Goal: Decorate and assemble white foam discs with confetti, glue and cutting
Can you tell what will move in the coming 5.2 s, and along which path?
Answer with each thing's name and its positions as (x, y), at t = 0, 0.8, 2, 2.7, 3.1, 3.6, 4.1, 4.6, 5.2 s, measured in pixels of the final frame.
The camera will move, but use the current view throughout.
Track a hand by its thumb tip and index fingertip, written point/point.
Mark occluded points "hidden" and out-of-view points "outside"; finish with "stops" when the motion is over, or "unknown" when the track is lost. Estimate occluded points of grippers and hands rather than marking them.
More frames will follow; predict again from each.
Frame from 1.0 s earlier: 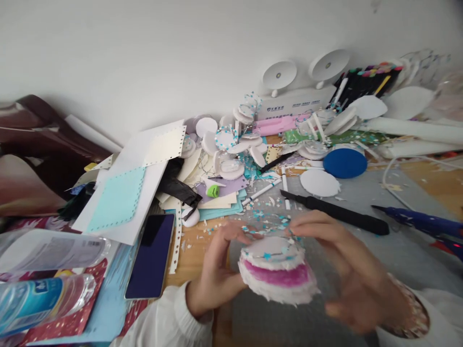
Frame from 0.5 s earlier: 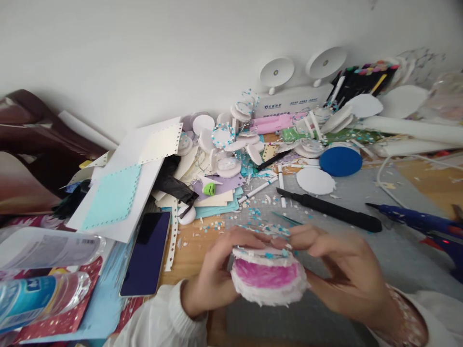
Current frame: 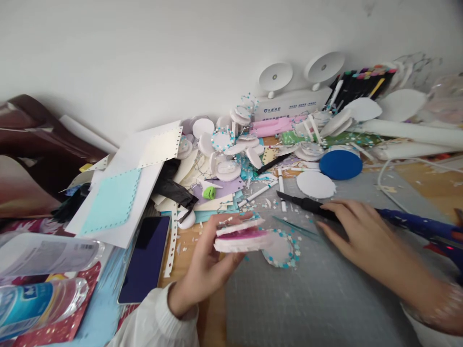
pink-colored foam disc: (243, 241) (242, 242) (252, 251) (246, 242) (245, 243) (245, 246) (247, 245) (247, 250) (245, 255)
white foam disc with blue star confetti: (240, 226) (241, 226) (257, 235) (254, 227) (249, 226) (252, 230) (254, 229) (250, 232) (249, 233)
black utility knife: (326, 210) (319, 229) hidden (312, 240) (304, 240) (307, 243) (310, 245) (307, 243) (313, 240)
left hand: (245, 249)/(240, 223) (242, 249)/(241, 223) (265, 261)/(250, 224) (262, 251)/(240, 215) (257, 253)/(243, 214) (236, 250)/(242, 215) (252, 255)/(246, 212) (228, 243)/(249, 220) (224, 221)/(272, 234)
right hand: (322, 222)/(323, 207) (308, 236)/(293, 222) unknown

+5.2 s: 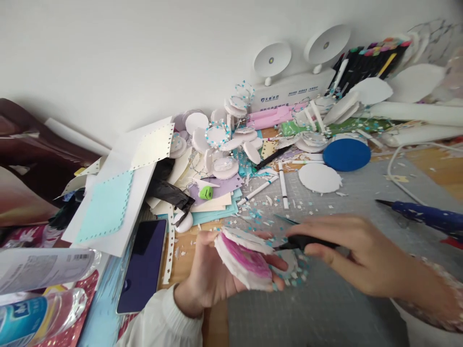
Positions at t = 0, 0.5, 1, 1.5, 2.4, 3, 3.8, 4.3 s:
pink-colored foam disc: (245, 264) (231, 255) (275, 323) outside (238, 246) stops
white foam disc with blue star confetti: (247, 240) (237, 235) (282, 287) (352, 246) (287, 275) (284, 275) (285, 271) (283, 280)
black utility knife: (318, 244) (331, 210) (349, 216) stops
left hand: (219, 228)/(274, 239) (203, 227)/(257, 227) (255, 327)/(272, 253) outside/(256, 283) (275, 297)/(273, 317) (281, 294)/(279, 311) (281, 301)/(270, 312) (261, 276)/(259, 310)
right hand: (309, 239)/(290, 235) (320, 215)/(317, 203) (311, 294)/(282, 289) (368, 270)/(353, 271) (310, 295)/(291, 284) (301, 298)/(291, 306) (303, 296)/(309, 326) (299, 303)/(310, 340)

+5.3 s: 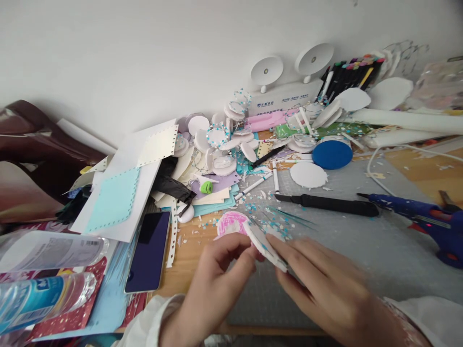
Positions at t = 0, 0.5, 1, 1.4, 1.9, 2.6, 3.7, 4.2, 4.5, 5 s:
white foam disc with blue star confetti: (265, 246) (270, 238) (269, 245) (269, 248) (273, 246) (271, 247) (268, 247) (272, 248) (296, 243) (370, 243)
small pink and white foam scrap: hidden hidden hidden hidden hidden hidden hidden (256, 247) (243, 244) (252, 211)
left hand: (258, 250)/(263, 266) (258, 256)/(264, 240) (256, 259)/(261, 272) (255, 260)/(257, 279) (263, 261)/(261, 279) (256, 254)/(261, 275) (249, 253)/(258, 269) (250, 254)/(246, 271) (239, 248)/(232, 270) (246, 220)/(245, 231)
right hand: (282, 261)/(267, 242) (275, 247)/(283, 270) (276, 255)/(286, 284) (274, 264)/(284, 290) (280, 257)/(293, 286) (277, 257)/(289, 287) (274, 259)/(284, 291) (277, 260)/(287, 286) (304, 246)/(318, 273) (365, 237)/(363, 252)

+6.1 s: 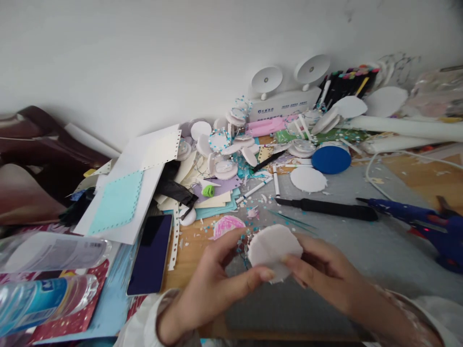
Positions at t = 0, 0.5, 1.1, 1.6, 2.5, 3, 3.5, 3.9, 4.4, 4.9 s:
pink-colored foam disc: (229, 228) (229, 228) (229, 228) (229, 228) (229, 228) (229, 228) (229, 228) (229, 228) (229, 228) (242, 242)
white foam disc with blue star confetti: (275, 253) (217, 219) (266, 255) (282, 252) (234, 277) (198, 274) outside (208, 314) (223, 233) (222, 237)
small pink and white foam scrap: (252, 213) (252, 213) (252, 213) (252, 213) (252, 213) (264, 215) (277, 217) (316, 230) (332, 254) (307, 258)
left hand: (270, 276)/(261, 241) (214, 226)/(216, 218) (247, 256)/(273, 234) (224, 242)/(222, 199) (245, 328)/(230, 245) (201, 315)/(186, 244) outside/(148, 302) outside/(195, 287) (235, 253)/(223, 216) (239, 254)/(226, 215)
right hand: (281, 257)/(267, 259) (300, 233)/(293, 229) (298, 248)/(289, 240) (310, 250)/(301, 261) (306, 274)/(281, 267) (256, 220)/(246, 220) (280, 213)/(277, 215) (314, 217)/(302, 222) (313, 230)/(310, 239) (278, 258)/(286, 266)

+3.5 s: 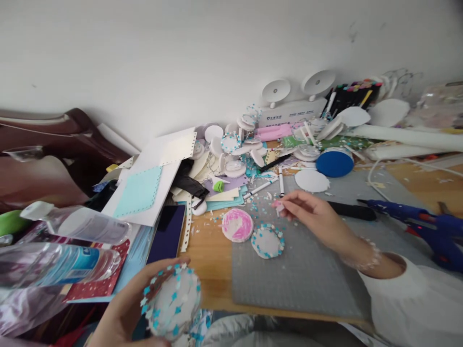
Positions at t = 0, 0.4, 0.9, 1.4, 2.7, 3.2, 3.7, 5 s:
pink-colored foam disc: (237, 226) (237, 226) (237, 226) (244, 224) (213, 263) hidden hidden hidden
white foam disc with blue star confetti: (172, 302) (218, 276) (230, 224) (229, 228) hidden (286, 167) stops
small pink and white foam scrap: (279, 206) (312, 214) (324, 234) (306, 245) (325, 203) (296, 227) (285, 227) (268, 221)
left hand: (168, 344)/(168, 267) (225, 330)/(210, 249) (240, 238)/(231, 206) (245, 240)/(235, 204) (203, 283)/(215, 235) unknown
right hand: (282, 203)/(280, 207) (311, 205)/(301, 211) (310, 216)/(307, 225) (279, 245)/(287, 253) (319, 193)/(306, 188) (291, 240)/(284, 232) (277, 230)/(262, 231) (270, 226)/(269, 230)

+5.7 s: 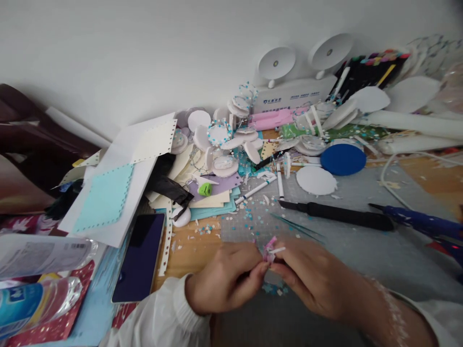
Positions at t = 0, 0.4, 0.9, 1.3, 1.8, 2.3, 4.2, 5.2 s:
white foam disc with blue confetti rim: (275, 283) (274, 283) (273, 282) (272, 282) (272, 196) stops
black utility knife: (339, 214) (339, 214) (339, 214) (339, 214) (339, 214) (326, 208) (358, 269) (304, 267)
small pink and white foam scrap: (272, 250) (270, 256) (272, 259) (216, 267) (222, 291) (247, 292) hidden (268, 265)
left hand: (267, 266)/(254, 285) (273, 275)/(256, 299) (276, 279)/(274, 276) (219, 270)/(222, 248) (232, 298)/(232, 289) (286, 331)/(245, 302) (263, 203)/(258, 208) (278, 273)/(265, 268)
right hand: (274, 261)/(271, 270) (280, 273)/(279, 288) (283, 271)/(279, 278) (283, 267)/(271, 260) (299, 181)/(295, 171) (327, 216)/(315, 201) (344, 272)/(328, 253) (273, 260)/(277, 245)

